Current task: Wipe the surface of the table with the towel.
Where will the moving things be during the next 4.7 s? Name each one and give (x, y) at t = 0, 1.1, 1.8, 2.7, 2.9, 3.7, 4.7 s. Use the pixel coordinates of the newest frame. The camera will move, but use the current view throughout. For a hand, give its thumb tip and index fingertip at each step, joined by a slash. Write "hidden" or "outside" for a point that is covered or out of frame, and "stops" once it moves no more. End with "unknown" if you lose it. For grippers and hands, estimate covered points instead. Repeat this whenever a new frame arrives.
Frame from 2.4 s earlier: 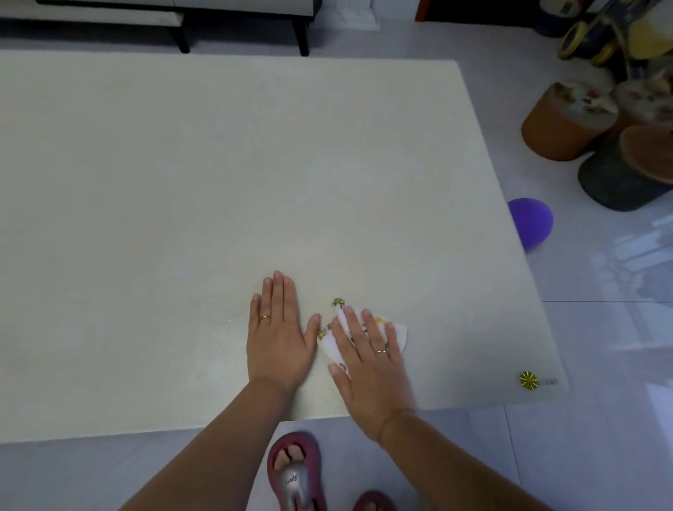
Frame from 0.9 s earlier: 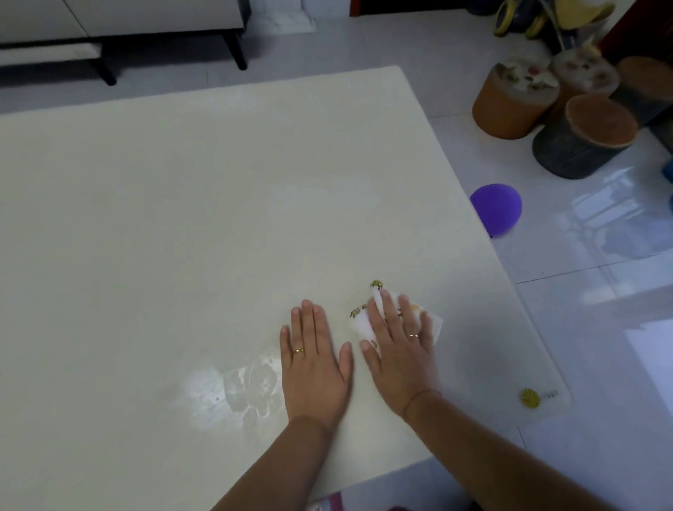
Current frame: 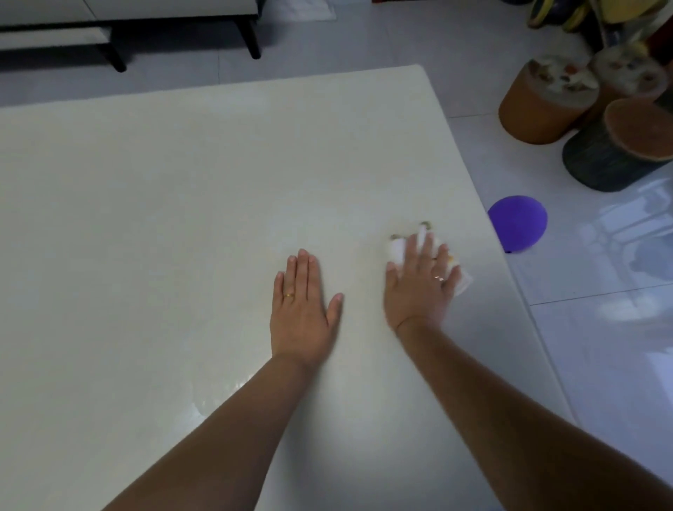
white patterned towel: (426, 262) (370, 200) (358, 156) (347, 108) (366, 91) (382, 95) (439, 137)
left hand: (334, 288)/(308, 252) (333, 234)/(304, 207) (329, 203)/(302, 178) (351, 163)/(322, 139) (351, 164)/(323, 138) (351, 166)/(322, 140) (381, 204)/(349, 177)
right hand: (392, 265)/(414, 235) (348, 217)/(351, 184) (345, 174)/(338, 145) (329, 120)/(329, 96) (353, 103)/(350, 79) (363, 105)/(365, 82) (420, 140)/(430, 117)

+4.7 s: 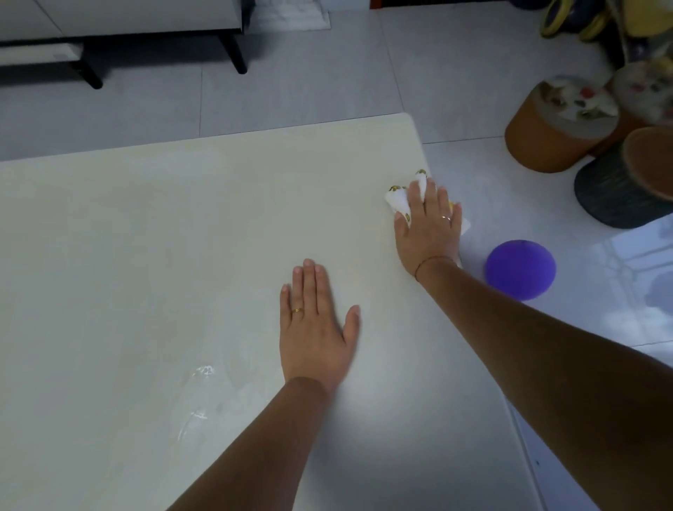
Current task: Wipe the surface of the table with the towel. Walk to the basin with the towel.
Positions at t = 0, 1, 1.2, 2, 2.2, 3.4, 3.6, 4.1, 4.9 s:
white patterned towel: (426, 210) (453, 310) (408, 349) (469, 417) (451, 447) outside outside outside hidden
left hand: (349, 303)/(313, 265) (355, 389)/(321, 342) (356, 390)/(323, 342) (395, 484)/(363, 420) (397, 486)/(364, 421) outside outside outside unknown
right hand: (402, 213)/(416, 184) (424, 315)/(441, 282) (383, 373)/(386, 325) (432, 426)/(453, 384) (432, 474)/(431, 419) outside outside outside unknown

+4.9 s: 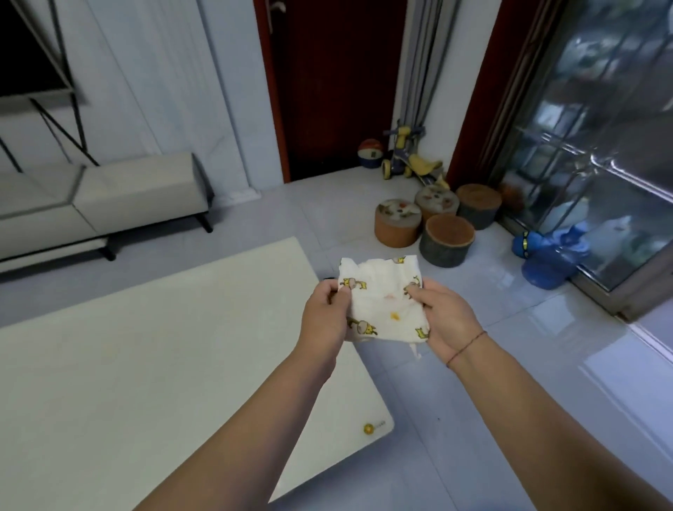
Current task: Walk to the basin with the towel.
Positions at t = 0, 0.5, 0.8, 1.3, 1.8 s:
white patterned towel: (383, 300) (600, 305) outside outside outside
left hand: (343, 285)/(353, 290) (549, 234)/(548, 256) outside/(667, 417) outside outside
right hand: (409, 293)/(397, 281) (668, 296)/(645, 275) outside outside outside

